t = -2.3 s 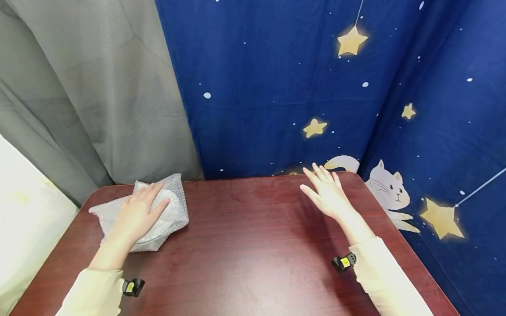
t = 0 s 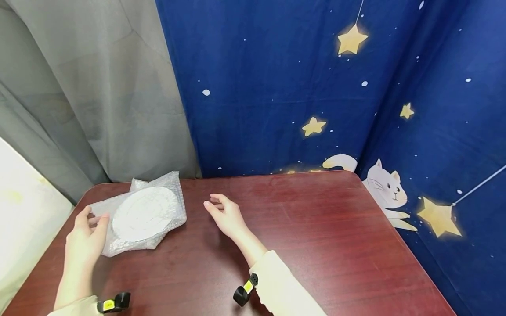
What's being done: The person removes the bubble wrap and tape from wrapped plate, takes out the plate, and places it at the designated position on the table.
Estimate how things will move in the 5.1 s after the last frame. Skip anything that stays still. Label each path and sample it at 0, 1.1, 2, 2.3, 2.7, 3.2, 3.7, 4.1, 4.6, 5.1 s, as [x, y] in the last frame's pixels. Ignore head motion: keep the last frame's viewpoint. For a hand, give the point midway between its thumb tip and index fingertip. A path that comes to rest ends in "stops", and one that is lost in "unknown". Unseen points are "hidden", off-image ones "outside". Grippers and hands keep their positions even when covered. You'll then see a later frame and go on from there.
white plate with blue rim: [145, 213] [145, 213] [146, 214] [146, 215] [145, 217] [149, 216] [157, 213] [161, 213] [170, 212] [185, 211]
clear bubble wrap sheet: [144, 214] [144, 214] [145, 214] [144, 216] [143, 218] [146, 217] [153, 214] [158, 214] [166, 212] [181, 213]
left hand: [88, 212] [86, 219] [90, 217] [90, 220] [92, 219] [99, 221] [109, 216] [113, 217] [123, 216] [136, 218]
right hand: [202, 199] [181, 205] [174, 209] [172, 210] [172, 211] [176, 213] [184, 211] [188, 211] [197, 210] [211, 211]

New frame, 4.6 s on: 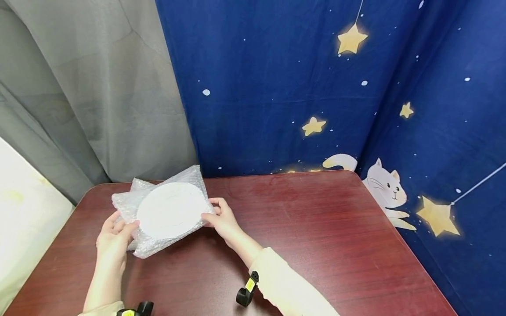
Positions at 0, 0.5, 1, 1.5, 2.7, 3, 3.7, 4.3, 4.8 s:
white plate with blue rim: [172, 211] [186, 210] [201, 212] [219, 213] [244, 221] stops
clear bubble wrap sheet: [168, 212] [182, 212] [198, 214] [216, 214] [242, 221] stops
left hand: [124, 215] [138, 217] [154, 216] [177, 217] [208, 223] stops
right hand: [198, 209] [212, 210] [227, 213] [245, 217] [269, 227] stops

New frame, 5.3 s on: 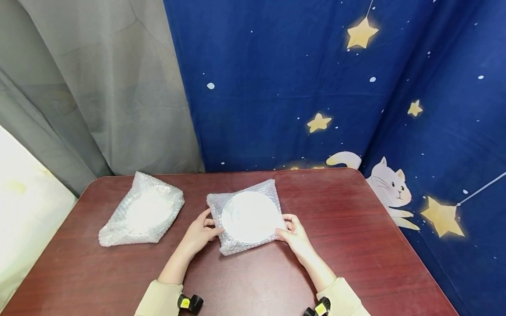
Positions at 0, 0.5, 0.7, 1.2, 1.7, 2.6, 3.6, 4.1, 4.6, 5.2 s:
left hand: [211, 219] [208, 217] [210, 217] [230, 221] [242, 231] [248, 237] [245, 239] [241, 237] [240, 228] [239, 221]

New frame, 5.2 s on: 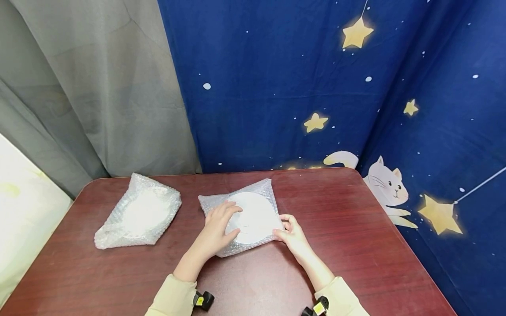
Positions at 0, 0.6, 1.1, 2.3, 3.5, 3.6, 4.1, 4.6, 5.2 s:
left hand: [236, 221] [220, 207] [213, 210] [216, 211] [211, 205] [209, 204] [196, 199] [185, 200] [173, 207]
right hand: [271, 226] [270, 225] [271, 225] [274, 222] [295, 211] [296, 211] [305, 209] [302, 218] [303, 225]

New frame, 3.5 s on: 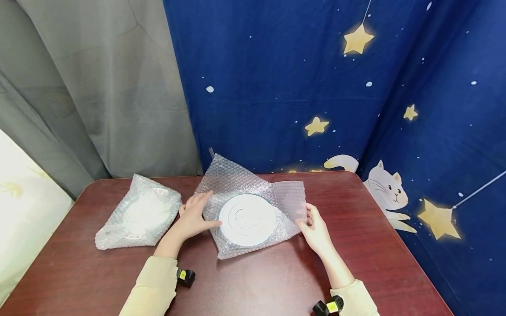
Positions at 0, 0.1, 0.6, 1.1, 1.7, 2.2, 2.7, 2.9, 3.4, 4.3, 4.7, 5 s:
clear bubble wrap sheet: [247, 213] [247, 214] [247, 215] [248, 216] [247, 218] [248, 224] stops
left hand: [212, 207] [210, 206] [197, 201] [186, 201] [174, 208] [173, 220] [172, 229] [173, 231] [173, 235] [175, 241] [188, 239] [194, 237]
right hand: [296, 213] [297, 213] [305, 211] [302, 221] [304, 228] [303, 234] [304, 235] [304, 235] [304, 235] [304, 235] [300, 222] [294, 218]

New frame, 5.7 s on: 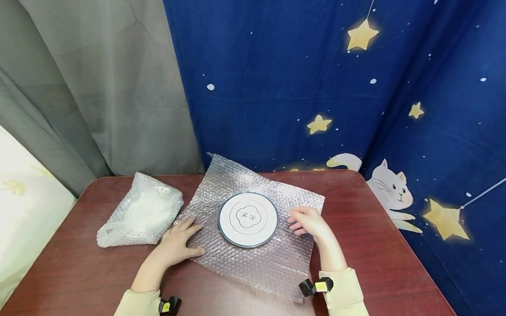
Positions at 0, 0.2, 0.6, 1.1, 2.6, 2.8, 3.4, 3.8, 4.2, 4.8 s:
white plate with blue rim: [248, 219] [248, 219] [248, 219] [248, 220] [251, 220] [254, 218] [262, 211] [269, 206] [279, 202] [295, 197]
right hand: [285, 214] [280, 216] [274, 219] [270, 223] [273, 229] [276, 228] [282, 225] [289, 221] [298, 217] [312, 215]

